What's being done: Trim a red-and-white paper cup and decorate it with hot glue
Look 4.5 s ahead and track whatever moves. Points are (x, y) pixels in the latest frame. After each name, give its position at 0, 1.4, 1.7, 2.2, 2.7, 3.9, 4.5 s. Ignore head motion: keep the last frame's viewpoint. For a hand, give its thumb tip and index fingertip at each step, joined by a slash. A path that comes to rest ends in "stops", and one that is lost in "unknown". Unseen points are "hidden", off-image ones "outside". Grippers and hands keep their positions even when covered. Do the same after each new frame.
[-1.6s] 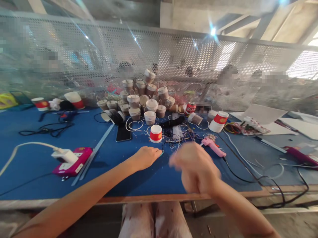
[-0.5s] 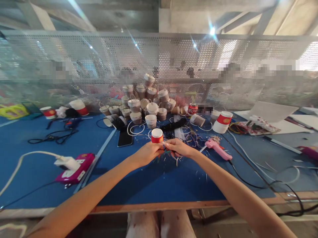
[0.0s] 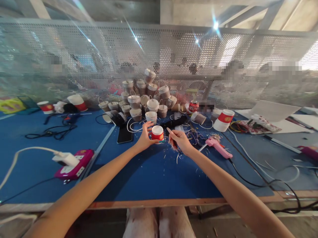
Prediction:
red-and-white paper cup: (158, 134) (161, 138) stops
left hand: (161, 141)/(151, 122) (157, 143)/(162, 132) stops
right hand: (169, 131)/(172, 140) (164, 137)/(167, 146) (164, 136)/(167, 146) (163, 137)/(167, 147) (164, 137)/(167, 147) (168, 134)/(170, 140) (168, 133)/(171, 139)

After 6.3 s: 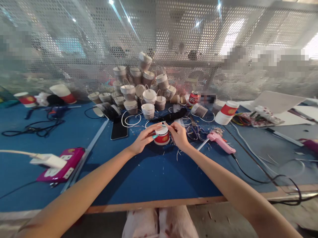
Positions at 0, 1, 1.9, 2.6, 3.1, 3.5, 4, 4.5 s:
red-and-white paper cup: (161, 136) (161, 135) (161, 135) (162, 134) (162, 136) (162, 138) (162, 137) (152, 127)
thin black cord: (161, 135) (162, 135) (162, 135) (162, 135) (162, 134) (162, 135) (162, 134) (152, 131)
left hand: (154, 137)/(162, 127) (156, 137)/(163, 128) (156, 137)/(163, 128) (164, 146)/(159, 122) (162, 144)/(161, 124) (160, 144)/(163, 126) (160, 145)/(163, 128) (160, 134)/(152, 120)
right hand: (167, 126)/(171, 131) (169, 125)/(173, 133) (169, 125)/(172, 133) (169, 125)/(173, 133) (170, 125)/(172, 133) (169, 125)/(171, 133) (169, 125)/(171, 133) (170, 126)/(171, 124)

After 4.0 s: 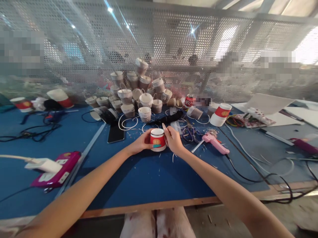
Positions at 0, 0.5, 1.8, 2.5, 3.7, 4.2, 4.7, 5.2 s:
red-and-white paper cup: (158, 139) (148, 130) (150, 130) (153, 132) stops
pink hot glue gun: (215, 143) (215, 143) (183, 129) (175, 138) stops
thin black cord: (158, 137) (148, 134) (149, 130) (153, 130) stops
left hand: (156, 147)/(158, 131) (155, 137)/(148, 123) (157, 138)/(153, 125) (159, 139)/(154, 125) stops
right hand: (164, 128)/(166, 136) (165, 129)/(167, 126) (182, 131)/(178, 137) (171, 142)/(169, 146) (170, 142)/(168, 143) (170, 142)/(169, 145) (170, 142)/(170, 147) (170, 143)/(168, 143)

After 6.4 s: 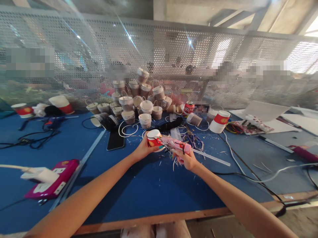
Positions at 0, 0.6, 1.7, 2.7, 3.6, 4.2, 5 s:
pink hot glue gun: (177, 146) (178, 146) (180, 145) (179, 145) (185, 140) (195, 138) (199, 146)
right hand: (172, 149)/(168, 149) (172, 148)/(168, 145) (173, 147)/(169, 145) (173, 147)/(169, 144) (178, 142)/(176, 141) (193, 141)/(197, 135) (163, 142)/(165, 148)

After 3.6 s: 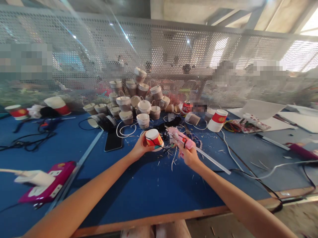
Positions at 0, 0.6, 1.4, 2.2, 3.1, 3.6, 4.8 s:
red-and-white paper cup: (154, 139) (154, 139) (152, 140) (156, 144) (158, 146) stops
pink hot glue gun: (182, 139) (193, 138) (197, 145) stops
thin black cord: (154, 139) (154, 138) (153, 138) (156, 140) (158, 142) (159, 144) (159, 145)
left hand: (156, 148)/(153, 133) (158, 147)/(153, 134) (160, 147)/(154, 135) (162, 151)/(157, 139) (162, 153)/(158, 140) (162, 156)/(160, 141) (162, 157)/(159, 139)
right hand: (176, 141)/(175, 141) (191, 141)/(195, 135) (161, 143)/(163, 148) (171, 133)/(172, 142) stops

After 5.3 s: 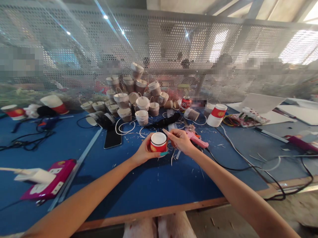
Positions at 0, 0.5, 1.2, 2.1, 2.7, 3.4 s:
thin black cord: (159, 145) (159, 146) (157, 140) (157, 137) (157, 141) (155, 137)
left hand: (162, 155)/(159, 137) (163, 156)/(160, 137) (163, 149)/(157, 135) (158, 146)/(157, 133) (161, 153)/(160, 137) (162, 147)/(157, 135)
right hand: (167, 133)/(171, 140) (166, 134)/(170, 141) (172, 133)/(170, 121) (159, 144)/(168, 122) (158, 146)/(165, 126) (164, 138)/(166, 146)

